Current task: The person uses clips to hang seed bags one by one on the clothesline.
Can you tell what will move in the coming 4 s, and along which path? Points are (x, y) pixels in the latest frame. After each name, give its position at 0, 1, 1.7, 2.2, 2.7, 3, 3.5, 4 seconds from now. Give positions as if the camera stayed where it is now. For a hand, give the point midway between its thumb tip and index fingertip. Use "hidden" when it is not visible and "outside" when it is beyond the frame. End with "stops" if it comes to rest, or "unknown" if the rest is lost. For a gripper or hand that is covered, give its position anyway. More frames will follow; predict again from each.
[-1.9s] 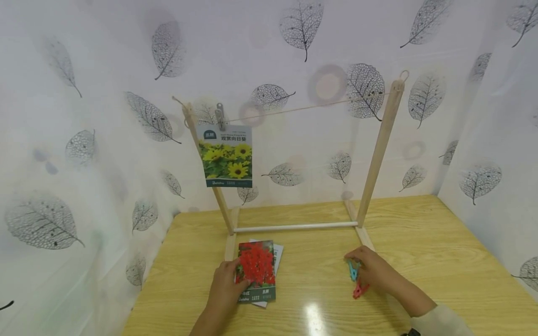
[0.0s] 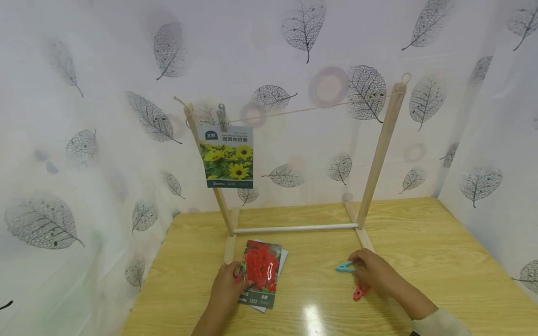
red flower seed packet: (261, 273) (264, 271) (264, 267) (266, 266) (269, 262) (270, 259) (271, 254) (271, 251)
light blue clothespin: (346, 267) (342, 265) (341, 262) (342, 258) (345, 256) (346, 255) (347, 253) (346, 250)
left hand: (246, 275) (244, 272) (244, 269) (246, 268) (247, 265) (248, 264) (249, 260) (250, 258)
right hand: (351, 268) (348, 266) (347, 262) (348, 256) (348, 254) (348, 252) (348, 249) (349, 243)

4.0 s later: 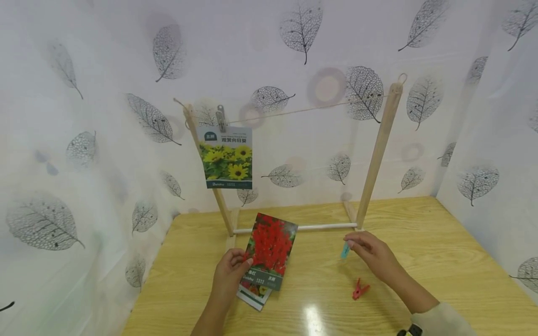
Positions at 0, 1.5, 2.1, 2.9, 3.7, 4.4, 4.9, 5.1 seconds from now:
red flower seed packet: (271, 251) (271, 240) (272, 234) (271, 225) (271, 220) (270, 216) (270, 213) (272, 211)
light blue clothespin: (346, 249) (343, 238) (340, 233) (336, 221) (333, 210) (330, 204) (327, 199) (326, 197)
left hand: (249, 258) (252, 248) (252, 243) (252, 235) (252, 230) (251, 227) (252, 224) (252, 222)
right hand: (348, 242) (344, 231) (340, 225) (337, 215) (334, 204) (332, 198) (328, 192) (327, 190)

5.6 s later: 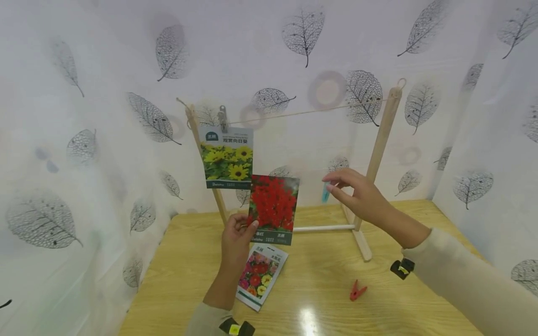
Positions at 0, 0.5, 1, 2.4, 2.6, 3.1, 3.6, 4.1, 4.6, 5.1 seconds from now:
red flower seed packet: (273, 209) (274, 207) (275, 203) (272, 193) (272, 193) (273, 192) (271, 188) (270, 185) (268, 181) (266, 178)
light blue clothespin: (326, 191) (326, 185) (322, 179) (304, 150) (301, 146) (296, 134) (290, 128) (286, 119) (278, 111) (273, 107)
left hand: (254, 220) (255, 218) (256, 214) (254, 207) (254, 206) (254, 205) (253, 203) (252, 200) (250, 196) (248, 193)
right hand: (326, 186) (327, 179) (324, 173) (305, 142) (301, 139) (297, 127) (291, 119) (285, 109) (276, 101) (269, 97)

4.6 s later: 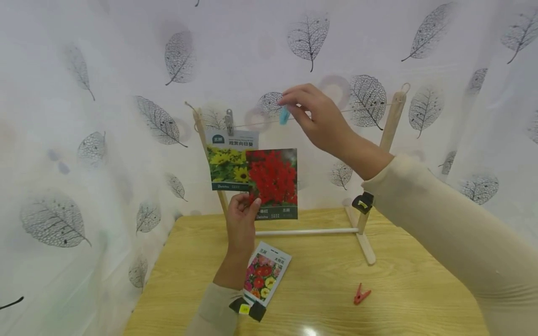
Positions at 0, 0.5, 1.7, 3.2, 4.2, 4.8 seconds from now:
red flower seed packet: (272, 184) (271, 180) (273, 174) (275, 169) (275, 166) (276, 163)
light blue clothespin: (284, 115) (279, 111) (275, 117) (276, 129) stops
left hand: (255, 198) (253, 196) (255, 188) (258, 183) (255, 185) (253, 187)
right hand: (282, 105) (275, 101) (272, 105) (271, 116) stops

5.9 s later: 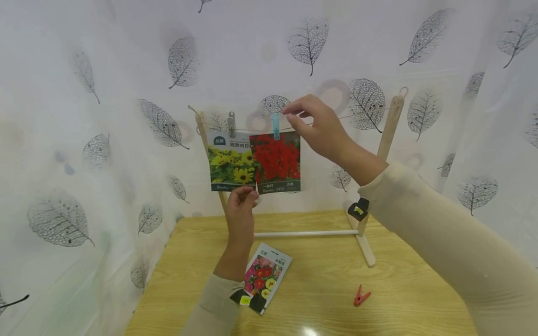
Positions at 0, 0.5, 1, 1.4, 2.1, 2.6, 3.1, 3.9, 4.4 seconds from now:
left hand: (253, 190) (254, 192) (254, 194) (255, 195) (256, 198) (257, 201) (258, 204) (258, 211) (261, 218)
right hand: (285, 114) (296, 119) (302, 131) (307, 137) (316, 153) (319, 163) (325, 174) (329, 194) (336, 204)

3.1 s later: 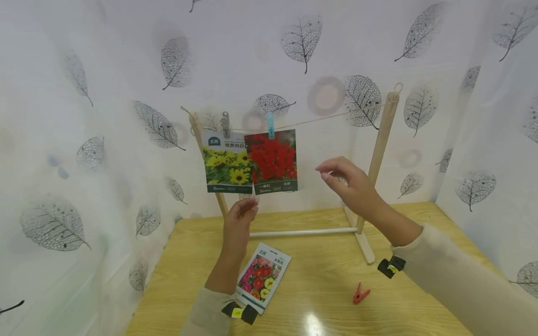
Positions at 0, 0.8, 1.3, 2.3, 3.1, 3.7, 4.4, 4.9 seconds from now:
left hand: (255, 204) (255, 211) (258, 217) (257, 226) (257, 233) (257, 239) (258, 245) (258, 249)
right hand: (321, 173) (326, 192) (333, 202) (341, 219) (342, 237) (344, 254) (348, 268) (349, 275)

